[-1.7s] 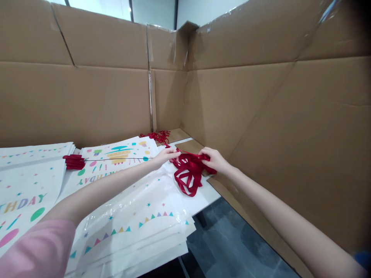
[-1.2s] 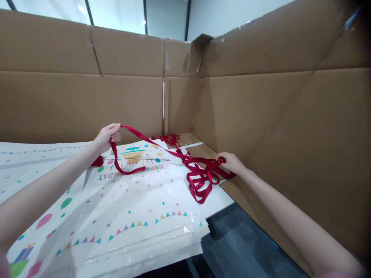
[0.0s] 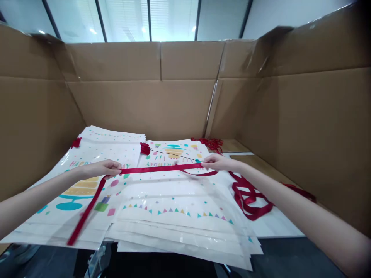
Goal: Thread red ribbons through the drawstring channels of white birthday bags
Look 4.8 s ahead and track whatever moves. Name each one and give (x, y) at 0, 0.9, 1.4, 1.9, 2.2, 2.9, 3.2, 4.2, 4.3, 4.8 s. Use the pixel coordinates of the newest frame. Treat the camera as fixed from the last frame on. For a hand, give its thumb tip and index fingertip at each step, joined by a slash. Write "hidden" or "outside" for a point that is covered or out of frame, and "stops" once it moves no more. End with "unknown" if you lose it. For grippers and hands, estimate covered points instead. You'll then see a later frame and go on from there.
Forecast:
red ribbon: (162, 168) (221, 179) (220, 178) (218, 181) (227, 187) (223, 200) (223, 204) (230, 222) (233, 229) (220, 256)
thin metal threading wire: (174, 154) (174, 154) (174, 154) (188, 157) (170, 167) (112, 199) (112, 208) (122, 233) (123, 241) (133, 251)
left hand: (123, 174)/(115, 177) (174, 167)/(170, 171) (184, 155)/(182, 156) (194, 157)/(194, 158) (174, 165)/(174, 166) (121, 200)/(122, 200) (125, 207)/(125, 210) (134, 232)/(134, 235) (134, 237)/(134, 240) (137, 251)/(137, 255)
right hand: (201, 166)/(210, 171) (188, 182)/(191, 187) (244, 208)/(243, 216) (232, 210)/(230, 218) (214, 204)/(215, 215) (181, 204)/(181, 207) (181, 208)/(181, 210) (190, 224)/(185, 220) (192, 228)/(189, 230) (214, 244)/(208, 236)

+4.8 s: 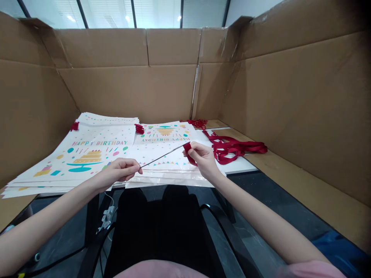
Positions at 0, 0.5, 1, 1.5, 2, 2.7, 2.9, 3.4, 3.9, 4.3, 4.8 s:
red ribbon: (191, 158) (186, 144) (192, 161) (189, 161) (189, 162) (188, 162) (199, 157) (226, 128) (211, 168) (226, 182) (232, 181)
thin metal threading wire: (138, 168) (158, 164) (159, 164) (156, 167) (156, 169) (163, 160) (172, 154) (218, 138) (221, 161) (228, 170) (232, 182)
left hand: (140, 166)/(140, 175) (159, 163)/(160, 169) (160, 163)/(162, 169) (158, 166)/(159, 172) (158, 167)/(159, 173) (164, 162)/(166, 167) (170, 150)/(173, 159) (173, 161)/(174, 151) (194, 158)/(192, 149) (195, 165)/(195, 154) (205, 162)/(202, 155)
right hand: (187, 149)/(185, 154) (185, 126)/(181, 133) (184, 129)/(184, 134) (180, 134)/(180, 136) (182, 132)/(180, 137) (183, 123)/(186, 129) (188, 106)/(192, 113) (207, 107)/(214, 109) (207, 141)/(213, 143) (212, 153)/(217, 155) (214, 158)/(220, 161)

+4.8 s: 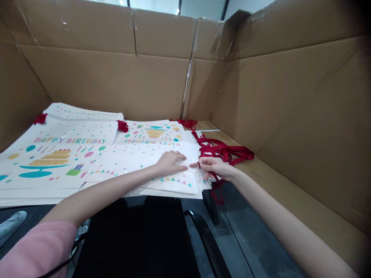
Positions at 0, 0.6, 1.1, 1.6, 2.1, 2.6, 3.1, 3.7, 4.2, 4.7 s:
red ribbon: (216, 193) (211, 201) (208, 202) (209, 198) (210, 198) (210, 200) (212, 197) (209, 195) stops
thin metal threading wire: (216, 195) (214, 198) (212, 200) (205, 198) (207, 202) (209, 202) (210, 187) (211, 184) (207, 175) (200, 170)
left hand: (189, 168)/(187, 160) (187, 164)/(187, 160) (186, 162)/(187, 161) (189, 164)/(189, 162) (189, 164)/(188, 165) (188, 163)/(187, 165) (188, 163)/(187, 166) (188, 164)/(187, 166) (188, 164)/(187, 166) (186, 169)/(188, 168)
right hand: (198, 165)/(204, 168) (199, 166)/(204, 168) (196, 164)/(202, 167) (195, 162)/(201, 164) (192, 166)/(197, 167) (192, 167)/(196, 168) (190, 167)/(196, 167) (188, 169)/(194, 167) (186, 168)/(192, 164) (189, 169)/(192, 164)

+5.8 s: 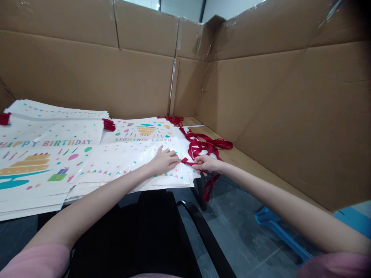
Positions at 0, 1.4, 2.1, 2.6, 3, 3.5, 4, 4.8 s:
red ribbon: (208, 182) (201, 175) (214, 164) (187, 159) (208, 163) (209, 163) (210, 162) (197, 161)
left hand: (179, 162)/(179, 163) (180, 165)/(181, 153) stops
right hand: (189, 168)/(197, 168) (184, 161)/(189, 161) (227, 174)/(229, 173) (185, 163)/(185, 161) (218, 168)/(220, 169) (218, 170)/(222, 172) (218, 168)/(226, 170) (198, 165)/(202, 164)

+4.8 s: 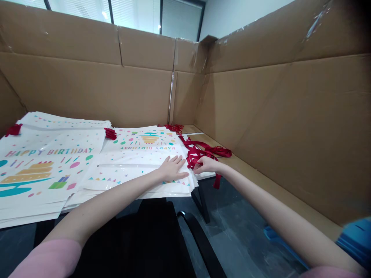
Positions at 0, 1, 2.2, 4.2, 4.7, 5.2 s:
red ribbon: (194, 169) (204, 174) hidden hidden hidden (42, 170)
thin metal threading wire: (152, 164) (115, 163) hidden hidden hidden (16, 74)
white birthday bag: (144, 158) (145, 156) (145, 156) (143, 166) (160, 252) (154, 185)
left hand: (190, 174)/(186, 161) (106, 164)/(103, 166) unknown
right hand: (195, 173)/(199, 172) (169, 165)/(170, 158) (162, 169)/(164, 159) (162, 187)/(159, 192) (174, 154)/(176, 155) (152, 139)/(150, 140)

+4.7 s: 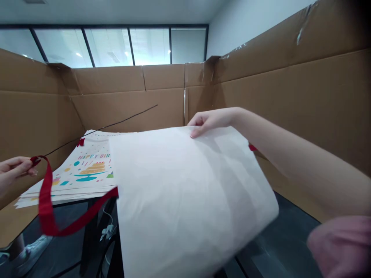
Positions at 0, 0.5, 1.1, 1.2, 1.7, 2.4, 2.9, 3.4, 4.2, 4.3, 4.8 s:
red ribbon: hidden (118, 157) (133, 151) (135, 150) (138, 150) (133, 154) (128, 153) (128, 159) (128, 155) (128, 155) (138, 161)
thin metal threading wire: hidden (97, 108) (137, 113) (139, 111) (140, 118) (136, 129) (135, 134) (136, 135) (136, 136) (136, 136) (132, 138)
white birthday bag: (188, 193) (178, 181) (174, 181) (170, 165) stops
right hand: (191, 139)/(193, 143) (173, 143)/(171, 144) (163, 148)/(160, 146) (149, 147)/(146, 147) (139, 144)/(140, 152) (141, 151)/(143, 157) (141, 153)/(144, 160) (142, 152)/(144, 160) (142, 152)/(144, 159) (142, 152)/(144, 160) (141, 155)/(144, 161)

